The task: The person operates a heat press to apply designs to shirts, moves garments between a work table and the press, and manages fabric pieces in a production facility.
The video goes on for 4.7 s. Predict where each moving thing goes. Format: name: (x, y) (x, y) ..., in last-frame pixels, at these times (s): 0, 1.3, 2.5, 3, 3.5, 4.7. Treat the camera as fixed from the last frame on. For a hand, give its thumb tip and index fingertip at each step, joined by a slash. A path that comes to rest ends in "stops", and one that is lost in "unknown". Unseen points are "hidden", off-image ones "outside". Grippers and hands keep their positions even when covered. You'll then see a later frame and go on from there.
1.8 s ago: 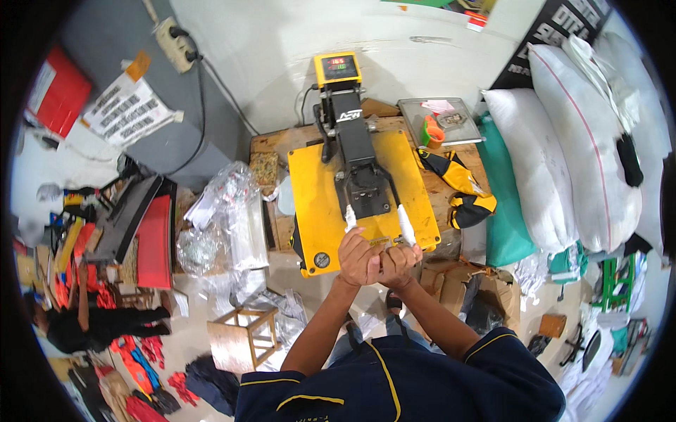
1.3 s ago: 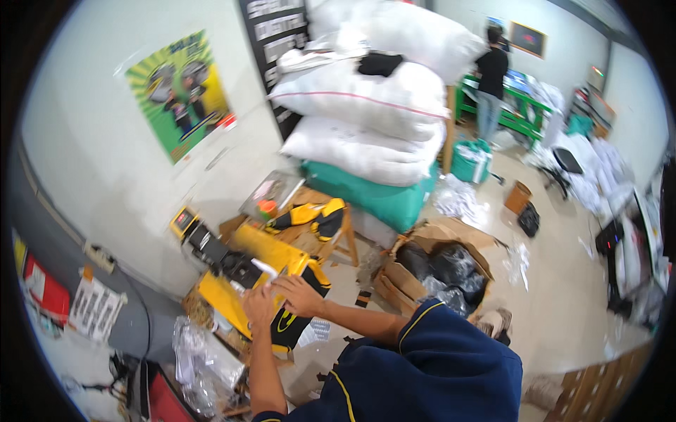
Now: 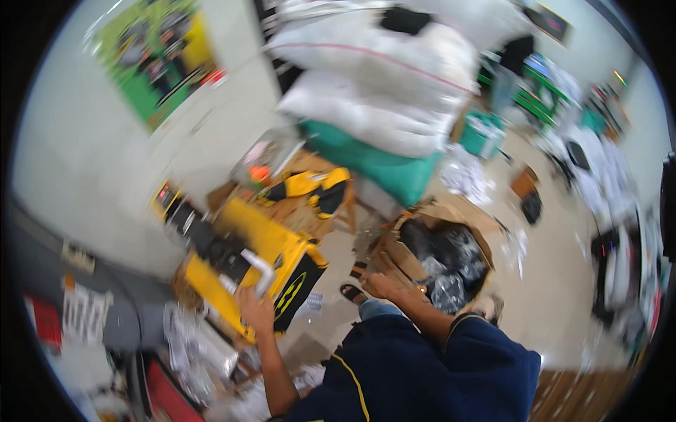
yellow heat press lid with handle: (239, 264) (274, 260) (257, 262) (242, 255) (222, 245) (222, 245)
black and yellow Batman shirt: (296, 287) (296, 287) (296, 287) (296, 287) (289, 295) (280, 279)
left hand: (263, 294)/(254, 288) (246, 286)/(251, 279) (201, 277)/(205, 274) unknown
right hand: (363, 287)/(362, 280) (270, 258)/(268, 251) (243, 249)/(237, 246) (218, 135)/(222, 143) (320, 234)/(326, 247) (316, 207)/(322, 199)

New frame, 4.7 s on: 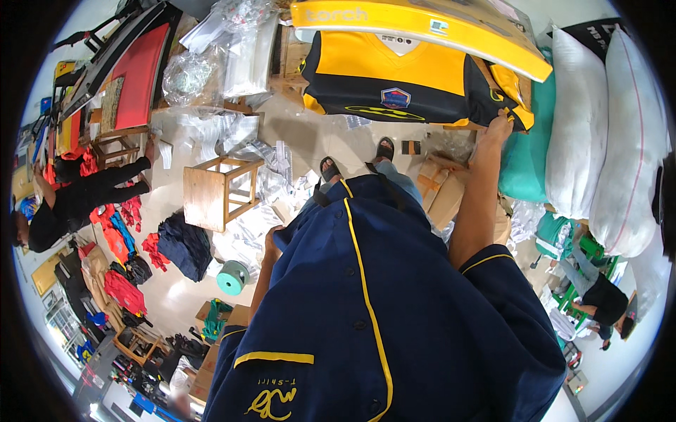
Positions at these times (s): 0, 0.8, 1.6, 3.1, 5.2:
yellow heat press lid with handle: (433, 13) (433, 13) (433, 13) (433, 13) (386, 12)
black and yellow Batman shirt: (395, 90) (384, 92) (385, 90) (389, 89) (308, 71)
left hand: (280, 226)/(281, 223) (290, 230)/(289, 227) (290, 220)/(291, 217) (302, 215)/(300, 212) (365, 9)/outside
right hand: (497, 104)/(504, 106) (374, 55)/(389, 33) (372, 56)/(383, 32) (415, 48)/(423, 36) (423, 60)/(458, 44)

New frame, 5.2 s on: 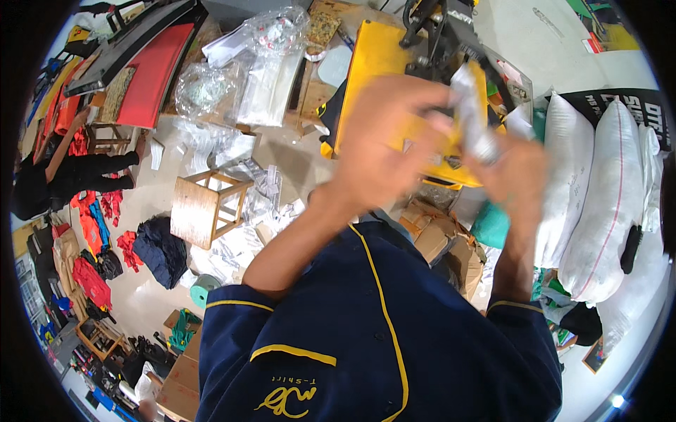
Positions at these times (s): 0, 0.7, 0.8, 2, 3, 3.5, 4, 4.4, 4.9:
yellow heat press lid with handle: (428, 84) (425, 104) (427, 103) (415, 111) (423, 106) (439, 89) (467, 81) (453, 72) (453, 72)
black and yellow Batman shirt: (330, 118) (330, 118) (330, 118) (330, 118) (330, 118) (330, 118) (330, 118) (386, 155) (377, 176)
left hand: (444, 122)/(444, 97) (463, 192)/(456, 160) (465, 189)/(457, 159) (455, 181)/(449, 155) (483, 181)/(468, 161) (430, 172)/(432, 139) (296, 157)/(293, 146) (322, 154)/(320, 148) (270, 191)/(274, 186)
right hand: (457, 156)/(488, 145) (412, 174)/(420, 159) (413, 173)/(420, 158) (412, 182)/(414, 166) (425, 187)/(430, 166) (556, 35)/(582, 37) outside (448, 196)/(449, 194) (482, 200)/(486, 202)

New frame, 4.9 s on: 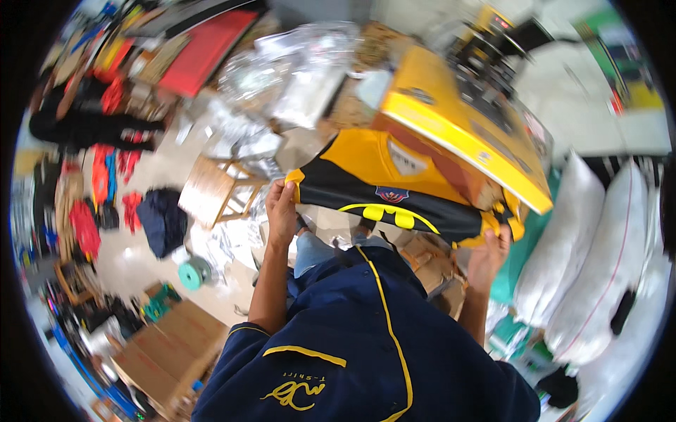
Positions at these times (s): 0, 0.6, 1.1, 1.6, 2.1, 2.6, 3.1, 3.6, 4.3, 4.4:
black and yellow Batman shirt: (391, 193) (202, 200) (206, 190) (207, 177) stops
black and yellow Batman shirt: (511, 211) (511, 211) (511, 211) (511, 211) (511, 211) (511, 211) (510, 203) (520, 212) (523, 216) (527, 217)
left hand: (288, 184)/(293, 181) (160, 227)/(159, 226) (202, 235)/(203, 234) (218, 245)/(213, 245) (292, 235)/(293, 232) (351, 249)/(349, 243) (406, 252)/(404, 244) (508, 192)/(511, 185) (511, 205)/(511, 200) (511, 223)/(513, 220)
right hand: (485, 230)/(489, 232) (217, 135)/(218, 131) (242, 158)/(241, 156) (271, 190)/(270, 186) (410, 250)/(409, 250) (519, 222)/(519, 221) (506, 214)/(508, 214) (512, 220)/(512, 220) (516, 214)/(516, 215) (516, 215)/(515, 216)

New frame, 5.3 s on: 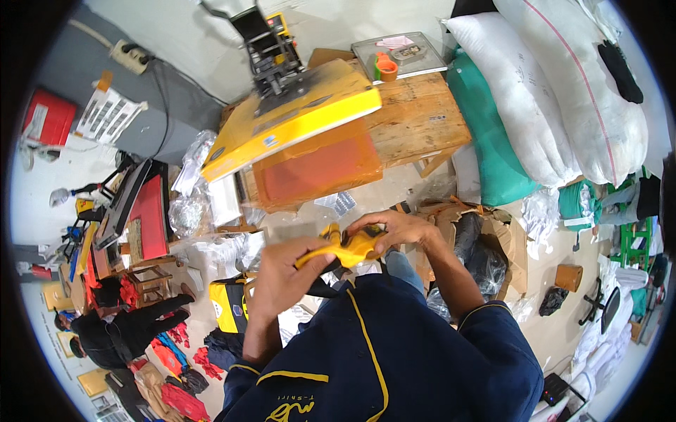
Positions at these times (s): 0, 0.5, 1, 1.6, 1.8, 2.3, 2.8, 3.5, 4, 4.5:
black and yellow Batman shirt: (346, 251) (277, 244) (314, 198) (308, 188) (316, 193) (365, 185) (358, 189) (322, 197) stops
left hand: (328, 257)/(327, 248) (230, 231)/(231, 229) (255, 190)/(253, 196) (250, 201)/(248, 198) (252, 188)/(247, 185) (259, 187)/(253, 181) (275, 187)/(268, 177) (292, 181)/(285, 170) (291, 181)/(285, 170) (300, 183)/(292, 171)
right hand: (376, 251)/(355, 228) (347, 229)/(341, 222) (367, 161)/(372, 162) (381, 148)/(383, 148) (375, 123)/(380, 118) (369, 125)/(373, 119) (359, 141)/(361, 131) (332, 152)/(333, 141) stops

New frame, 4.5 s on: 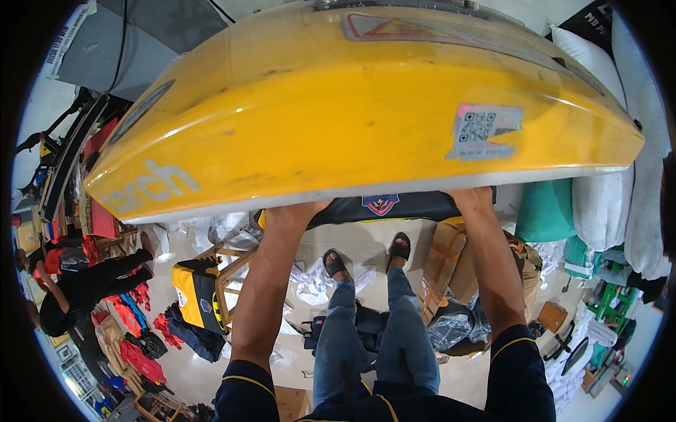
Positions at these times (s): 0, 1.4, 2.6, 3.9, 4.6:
yellow heat press lid with handle: (364, 84) (364, 84) hidden (385, 98) (380, 99)
black and yellow Batman shirt: (377, 206) (377, 187) stops
left hand: (335, 174)/(326, 150) (276, 213)/(247, 178) (286, 356)/(260, 329) (477, 233)/(449, 193) (468, 253)/(436, 194)
right hand: (420, 150)/(424, 132) (503, 184)/(498, 156) unknown

